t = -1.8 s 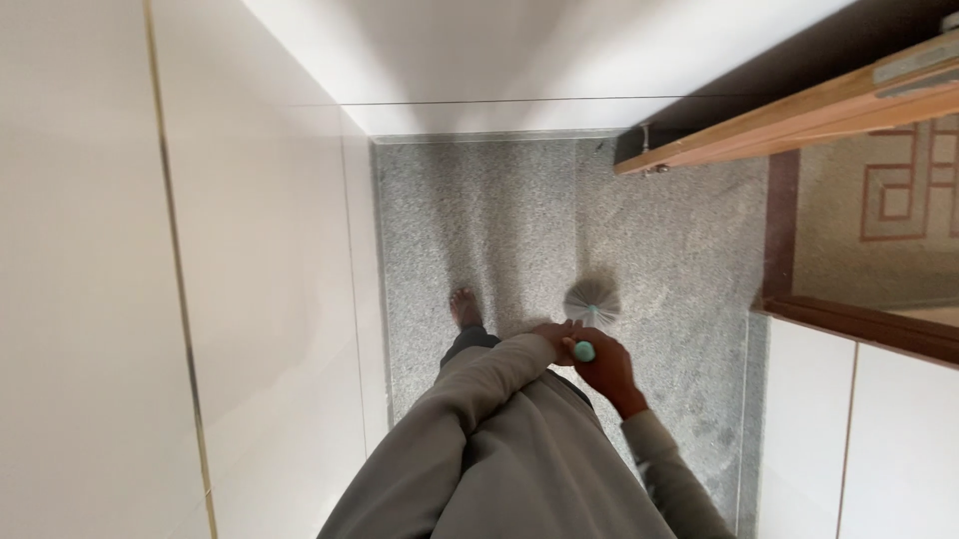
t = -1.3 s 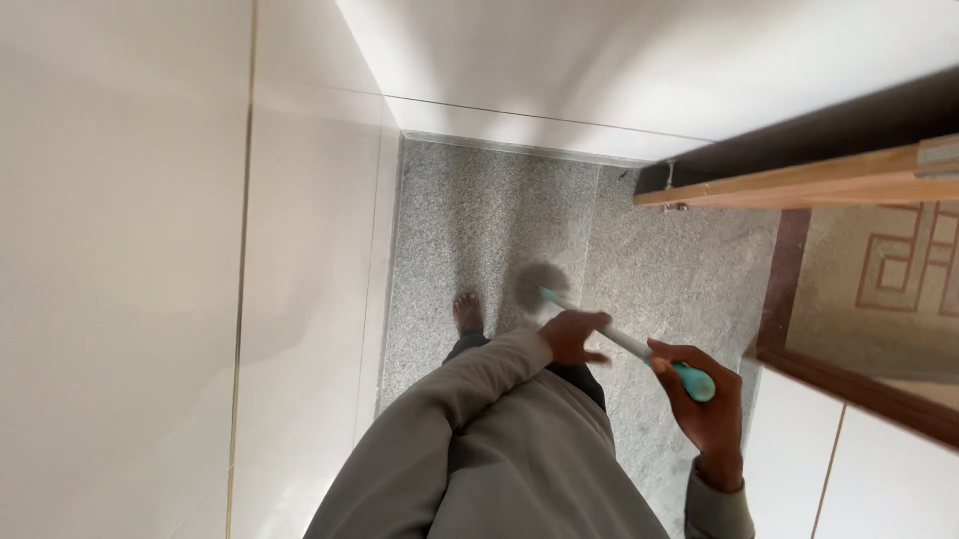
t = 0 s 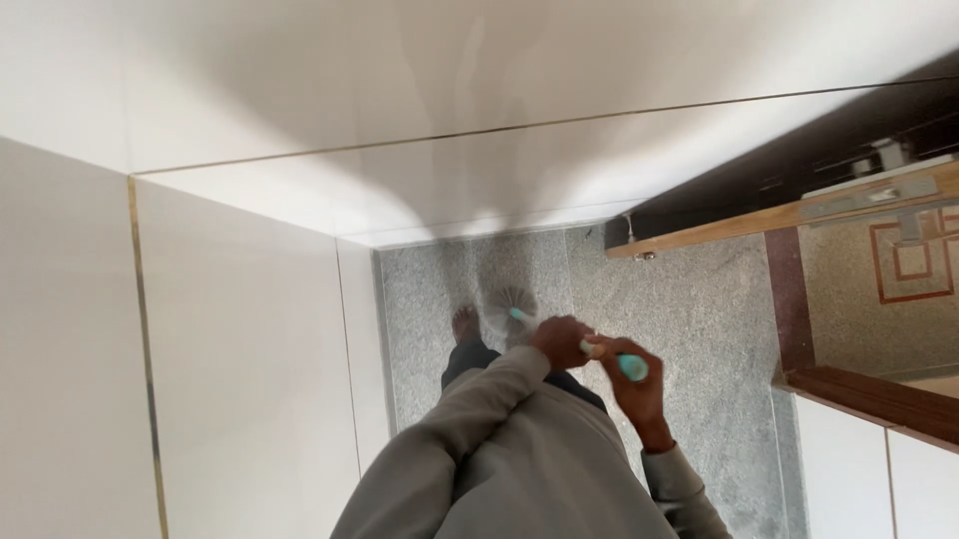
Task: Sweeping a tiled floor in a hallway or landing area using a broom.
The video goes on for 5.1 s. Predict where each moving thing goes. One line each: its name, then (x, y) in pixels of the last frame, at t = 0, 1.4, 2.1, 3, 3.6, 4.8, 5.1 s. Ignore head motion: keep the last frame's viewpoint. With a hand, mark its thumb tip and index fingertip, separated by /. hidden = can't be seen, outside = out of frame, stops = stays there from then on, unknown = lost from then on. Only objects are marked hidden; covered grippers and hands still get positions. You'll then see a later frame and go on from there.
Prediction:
round-bristled broom with white and teal handle: (551, 332) (536, 307) (499, 290) (594, 296) (427, 289) (537, 323) (561, 334)
left hand: (587, 348)/(585, 345) (575, 353)/(573, 334) (545, 328)/(535, 303) (621, 359)/(624, 337) (477, 311)/(466, 300) (551, 357)/(551, 334) (554, 379)/(550, 348)
right hand: (599, 353)/(595, 349) (569, 351)/(570, 343) (544, 350)/(540, 336) (632, 368)/(638, 359) (478, 333)/(476, 314) (572, 382)/(572, 374) (600, 380)/(598, 375)

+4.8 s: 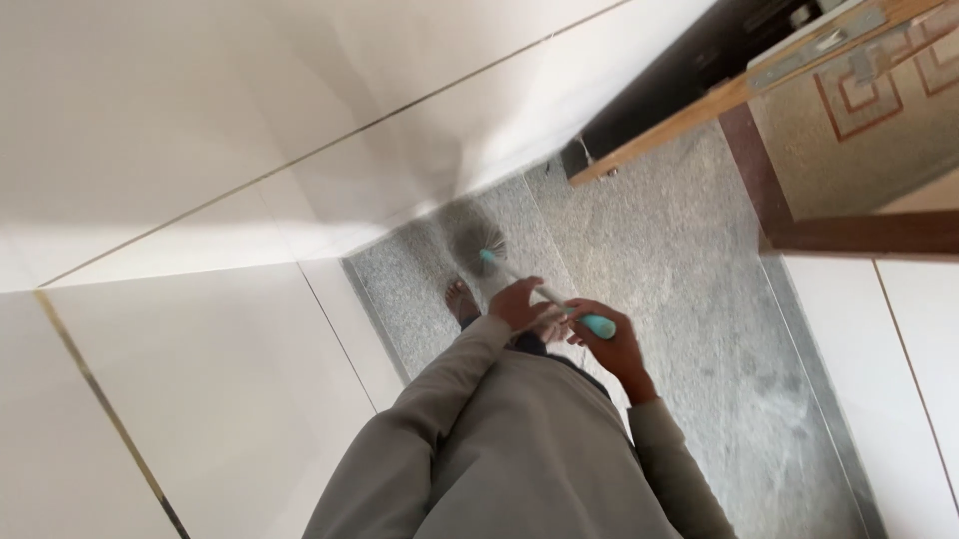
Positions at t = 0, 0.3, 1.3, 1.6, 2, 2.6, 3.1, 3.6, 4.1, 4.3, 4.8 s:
round-bristled broom with white and teal handle: (524, 279) (551, 281) (683, 348) (673, 319) (649, 312) (641, 323) (574, 369) (492, 472) (567, 418) (627, 372) (638, 341)
left hand: (549, 305)/(541, 283) (558, 324)/(545, 296) (661, 384)/(657, 353) (654, 343)/(659, 318) (711, 380)/(749, 359) (668, 354)/(666, 348) (537, 407)/(546, 394) (456, 464)/(470, 457) (565, 403)/(572, 392) (630, 368)/(635, 359) (601, 382)/(607, 367)
right hand: (576, 325)/(574, 317) (602, 312)/(598, 308) (706, 359)/(699, 349) (688, 320)/(683, 314) (606, 338)/(614, 335) (595, 292)/(613, 294) (543, 342)/(557, 341) (496, 418)/(485, 425) (556, 356)/(549, 371) (607, 313)/(599, 323) (592, 310)/(614, 314)

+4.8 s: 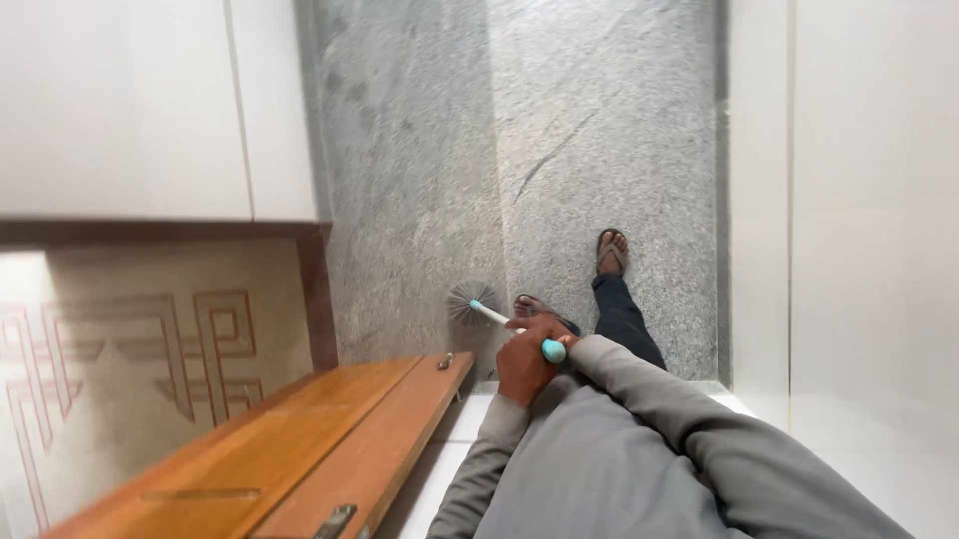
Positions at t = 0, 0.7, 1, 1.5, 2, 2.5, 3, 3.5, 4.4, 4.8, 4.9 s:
round-bristled broom with white and teal handle: (505, 320) (701, 146) (613, 184) (562, 275) (689, 82) (611, 38) (501, 116) outside outside (475, 58) (467, 62)
left hand: (568, 339)/(553, 341) (692, 245)/(670, 236) (646, 256)/(628, 244) (619, 270)/(595, 273) (707, 194)/(686, 188) (630, 128)/(606, 119) (544, 119)/(519, 126) outside outside (543, 15)/(509, 32) (531, 4)/(499, 25)
right hand: (528, 343)/(509, 327) (636, 209)/(649, 191) (566, 242)/(575, 227) (541, 304)/(533, 301) (644, 163)/(651, 140) (592, 129)/(608, 80) (499, 177)/(498, 166) (585, 49)/(576, 55) (549, 34)/(556, 24) (488, 120)/(478, 118) (487, 120)/(474, 121)

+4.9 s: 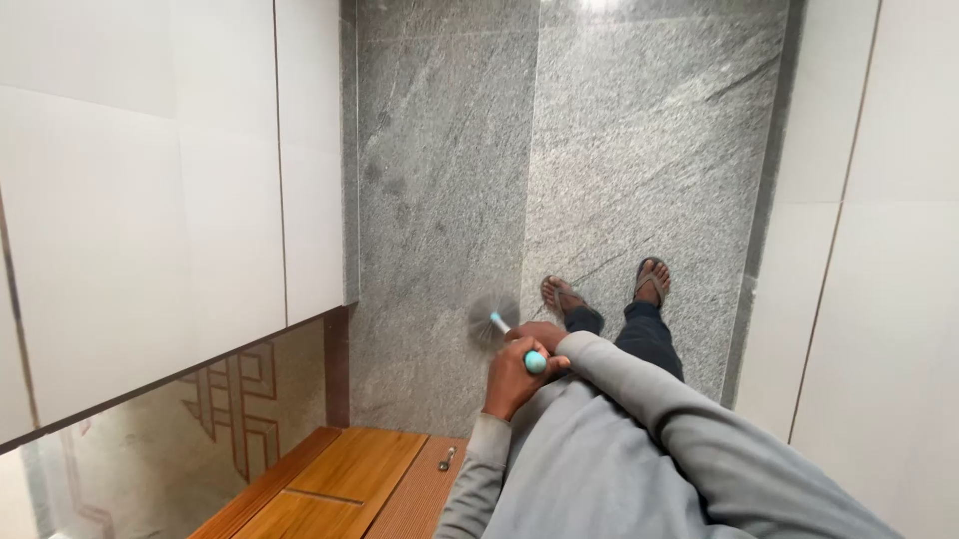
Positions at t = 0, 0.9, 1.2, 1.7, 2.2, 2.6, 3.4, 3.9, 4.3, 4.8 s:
round-bristled broom with white and teal handle: (508, 332) (769, 83) (698, 117) (615, 157) (754, 70) (774, 2) (554, 66) outside outside outside
left hand: (572, 368)/(541, 363) (811, 155)/(785, 155) (766, 151)/(749, 153) (651, 164)/(631, 170) (761, 133)/(753, 124) (803, 102)/(773, 98) (592, 96)/(591, 92) outside outside outside
right hand: (520, 354)/(508, 343) (719, 146)/(727, 127) (660, 172)/(657, 160) (676, 196)/(667, 130) (770, 127)/(785, 122) (772, 68)/(777, 55) (636, 26)/(628, 27) outside outside outside

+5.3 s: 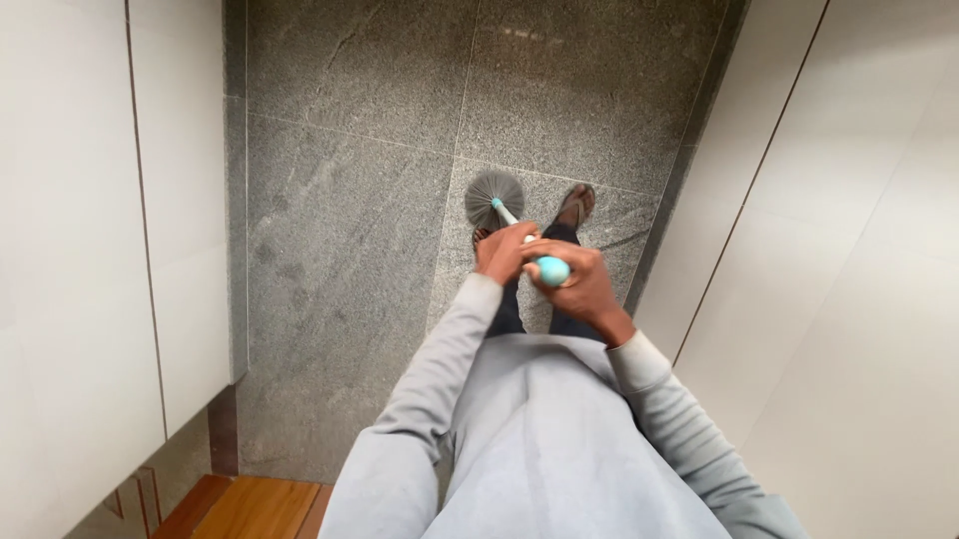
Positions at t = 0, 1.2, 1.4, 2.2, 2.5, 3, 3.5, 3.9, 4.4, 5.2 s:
round-bristled broom with white and teal handle: (514, 223) (576, 194) (677, 139) (716, 139) (625, 153) (493, 216) (647, 101) (692, 19) (507, 25) outside
left hand: (534, 240)/(532, 238) (614, 239)/(608, 225) (703, 209)/(685, 196) (766, 207)/(757, 192) (688, 207)/(677, 196) (507, 241)/(505, 233) (663, 175)/(649, 169) (702, 113)/(694, 105) (558, 76)/(558, 65) outside
right hand: (523, 266)/(526, 249) (691, 236)/(687, 233) (756, 227)/(761, 216) (827, 218)/(822, 208) (751, 212)/(743, 201) (575, 242)/(568, 229) (689, 243)/(695, 222) (708, 116)/(724, 93) (576, 39)/(569, 24) outside

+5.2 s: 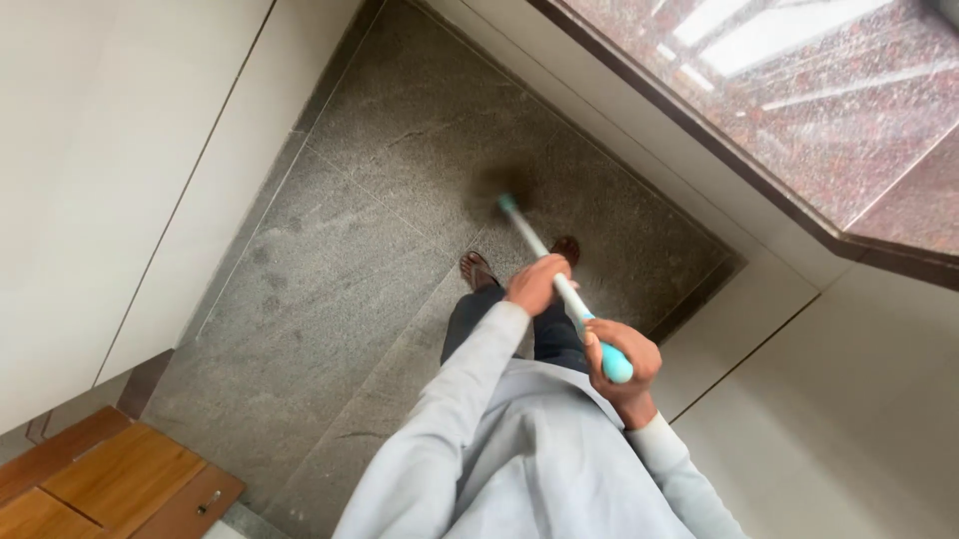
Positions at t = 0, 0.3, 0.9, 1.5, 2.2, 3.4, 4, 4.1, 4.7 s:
round-bristled broom with white and teal handle: (538, 249) (573, 211) (396, 227) (395, 215) (335, 253) (397, 71) (347, 156) (342, 179) (332, 135)
left hand: (574, 285)/(564, 280) (600, 270)/(591, 262) (457, 252)/(453, 242) (479, 240)/(459, 240) (406, 259)/(398, 262) (471, 89)/(466, 109) (420, 159)/(414, 169) (418, 184)/(411, 184) (402, 146)/(398, 143)
right hand: (588, 332)/(590, 331) (578, 310)/(580, 305) (440, 256)/(437, 250) (411, 265)/(418, 261) (353, 289)/(354, 284) (410, 95)/(404, 82) (373, 144)/(373, 144) (375, 157)/(374, 156) (366, 132)/(361, 118)

